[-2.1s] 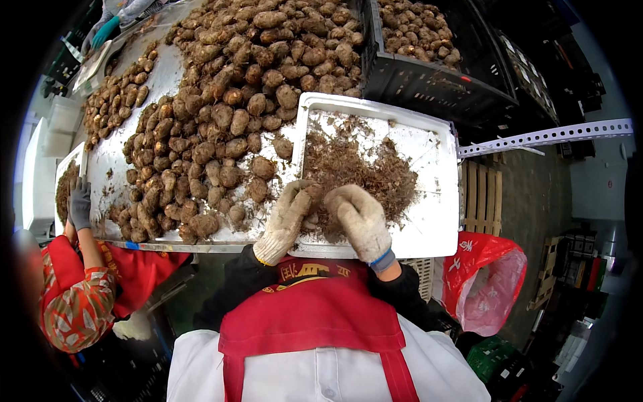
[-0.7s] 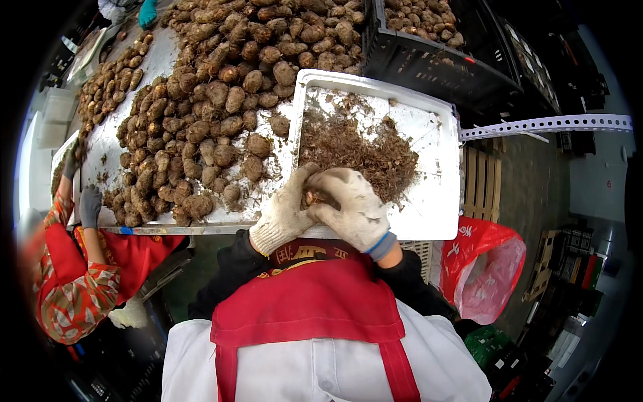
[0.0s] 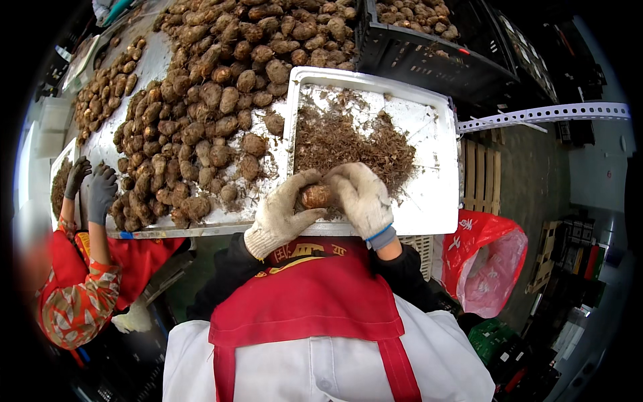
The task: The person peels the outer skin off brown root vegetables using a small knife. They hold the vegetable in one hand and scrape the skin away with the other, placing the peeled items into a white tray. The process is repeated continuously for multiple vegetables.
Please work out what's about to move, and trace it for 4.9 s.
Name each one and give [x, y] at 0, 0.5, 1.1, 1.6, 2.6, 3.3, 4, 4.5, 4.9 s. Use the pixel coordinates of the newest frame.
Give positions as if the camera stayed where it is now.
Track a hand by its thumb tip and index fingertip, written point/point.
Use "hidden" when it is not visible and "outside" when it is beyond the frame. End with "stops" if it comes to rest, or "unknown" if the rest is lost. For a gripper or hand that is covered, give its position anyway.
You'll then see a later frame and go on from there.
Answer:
brown oval taro root: [318, 196] [314, 197] [308, 182] [273, 182] [221, 236] [223, 238] [225, 238] [219, 245] [224, 244]
left hand: [321, 215]/[310, 173] [318, 215]/[312, 174] [315, 192]/[304, 158] [248, 167]/[282, 168] [202, 231]/[209, 230] [206, 229]/[213, 228] [206, 231]/[213, 232] [203, 239]/[211, 239] [210, 238]/[221, 237]
right hand: [337, 181]/[335, 175] [331, 183]/[330, 178] [345, 182]/[340, 179] [335, 181]/[334, 173] [321, 179]/[319, 172] [320, 185]/[317, 181] [320, 185]/[318, 182] [325, 182]/[323, 178] [331, 182]/[327, 177]

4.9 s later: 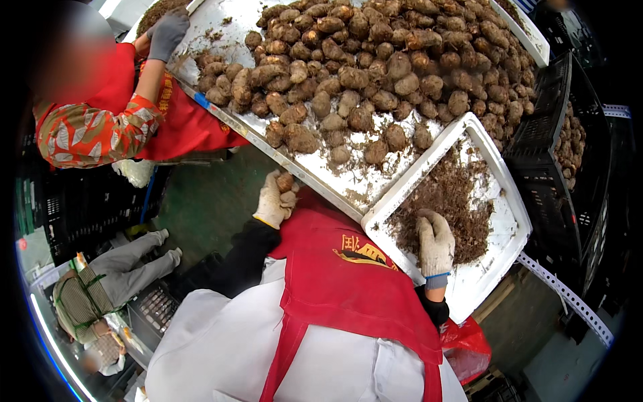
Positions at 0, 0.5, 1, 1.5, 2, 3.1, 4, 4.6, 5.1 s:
brown oval taro root: [284, 183] [290, 179] [289, 178] [286, 177] [353, 188] [460, 175] hidden hidden hidden
left hand: [276, 167]/[287, 175] [275, 162]/[285, 168] [276, 162]/[284, 170] [271, 159]/[295, 166] [353, 154]/[371, 163] [344, 124]/[354, 136] outside [307, 55]/[305, 56] [333, 38]/[322, 21]
right hand: [425, 221]/[423, 214] [424, 218]/[421, 210] [426, 215]/[423, 208] [423, 208]/[421, 200] [363, 192]/[370, 171] [466, 180]/[458, 173] [407, 180]/[410, 167] [396, 187]/[385, 188] [378, 183]/[373, 175]

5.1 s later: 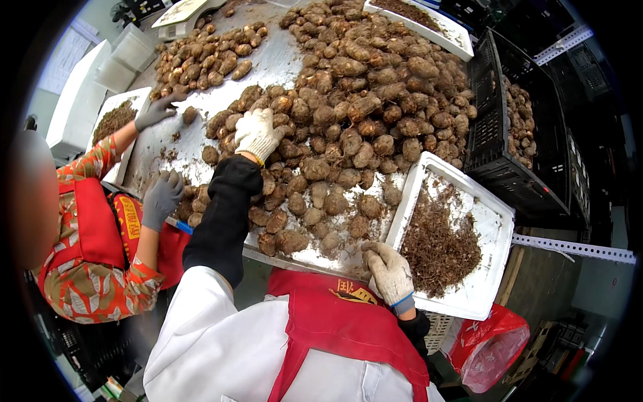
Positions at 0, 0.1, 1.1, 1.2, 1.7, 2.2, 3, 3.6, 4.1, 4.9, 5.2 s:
elongated brown taro root with a pale tip: [280, 121] [290, 121] [378, 231] [382, 235] [391, 251] [390, 248] [369, 243] [377, 248] hidden hidden hidden
left hand: [282, 130]/[266, 115] [299, 133]/[284, 115] [368, 223]/[382, 216] [374, 227]/[387, 223] [394, 244]/[397, 250] [391, 232]/[401, 239] [364, 217]/[376, 228] [373, 252]/[381, 226] [400, 245]/[407, 253] [412, 265]/[432, 237] [415, 251]/[426, 235]
right hand: [371, 255]/[364, 248] [378, 254]/[371, 246] [391, 247]/[400, 226] [394, 249]/[401, 228] [413, 249]/[416, 242] [424, 252]/[427, 234] [413, 256]/[405, 246] [431, 249]/[431, 245] [403, 253]/[409, 233] [415, 243]/[395, 245] [420, 255]/[404, 252]

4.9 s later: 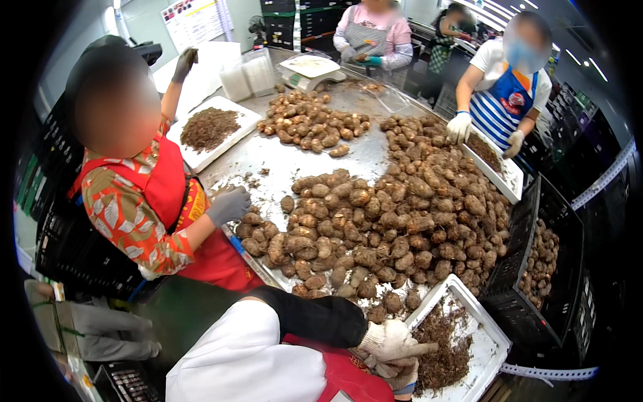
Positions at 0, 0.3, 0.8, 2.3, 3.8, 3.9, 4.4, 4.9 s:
elongated brown taro root with a pale tip: hidden hidden [419, 320] [408, 331] [394, 342] [389, 337] [370, 269] hidden
left hand: [406, 359]/[432, 341] [414, 348]/[428, 338] [415, 301]/[426, 311] [407, 315]/[411, 328] [399, 326]/[391, 338] [396, 316]/[384, 334] [368, 252]/[380, 256] [345, 152]/[355, 158]
right hand: [415, 345]/[397, 342] [416, 354]/[403, 348] [427, 343]/[448, 332] [416, 348]/[422, 341] [412, 339]/[414, 335] [424, 342]/[422, 344] [414, 350]/[413, 347] [406, 352]/[405, 349]

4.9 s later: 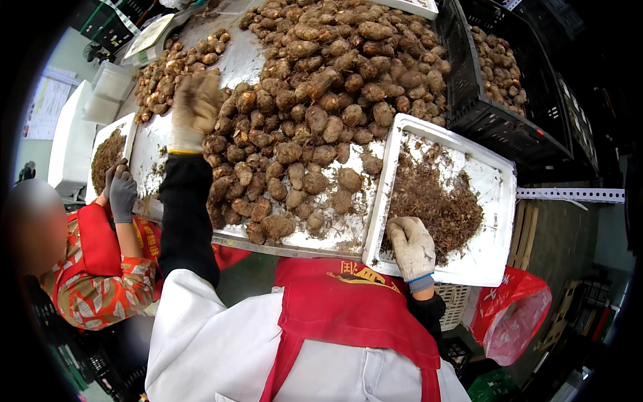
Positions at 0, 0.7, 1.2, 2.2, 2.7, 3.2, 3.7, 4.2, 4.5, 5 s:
round brown taro root with an orange tip: hidden hidden [352, 127] [367, 207] [373, 216] [374, 214] [374, 225] [373, 228] [370, 235] [372, 237]
left hand: [192, 78]/[210, 74] [331, 107]/[336, 93] [353, 128]/[345, 108] [358, 186]/[371, 197] [365, 184]/[383, 205] [363, 197]/[373, 199] [374, 204]/[382, 210] [377, 206]/[387, 193] [371, 219]/[380, 200] [384, 218]/[391, 195]
right hand: [397, 227]/[395, 224] [379, 234]/[380, 232] [396, 226]/[399, 216] [374, 215]/[380, 197] [420, 208]/[421, 215] [389, 225]/[393, 218] [396, 223]/[400, 207] [406, 218]/[402, 212] [388, 228]/[388, 222] [387, 233]/[386, 220]

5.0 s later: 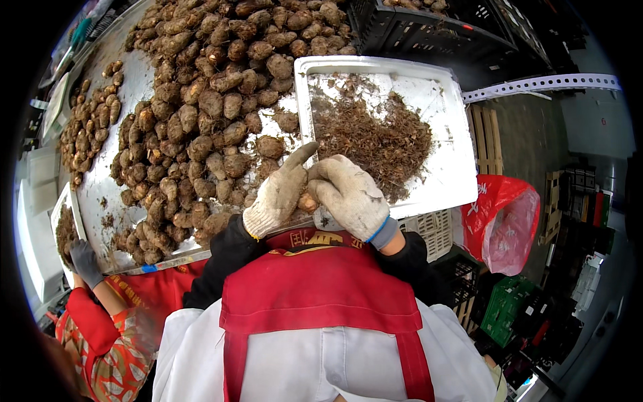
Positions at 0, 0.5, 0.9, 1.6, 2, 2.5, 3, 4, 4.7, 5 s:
round brown taro root with an orange tip: [307, 200] [312, 199] [312, 194] [314, 171] [306, 167] [308, 168] [302, 165] [306, 163] [310, 165] [301, 163]
left hand: [311, 175]/[314, 146] [307, 176]/[313, 145] [308, 167]/[311, 138] [294, 154]/[318, 166] [284, 154]/[304, 156] [287, 146]/[315, 163] [278, 144]/[311, 147] [283, 149]/[307, 153] [286, 157]/[309, 156] [280, 146]/[306, 152]
right hand: [319, 190]/[314, 177] [329, 182]/[319, 173] [344, 171]/[339, 169] [318, 174]/[321, 159] [326, 182]/[327, 169] [333, 179]/[336, 169] [354, 168]/[359, 156] [313, 183]/[321, 176] [311, 181]/[325, 172] [328, 185]/[328, 179]

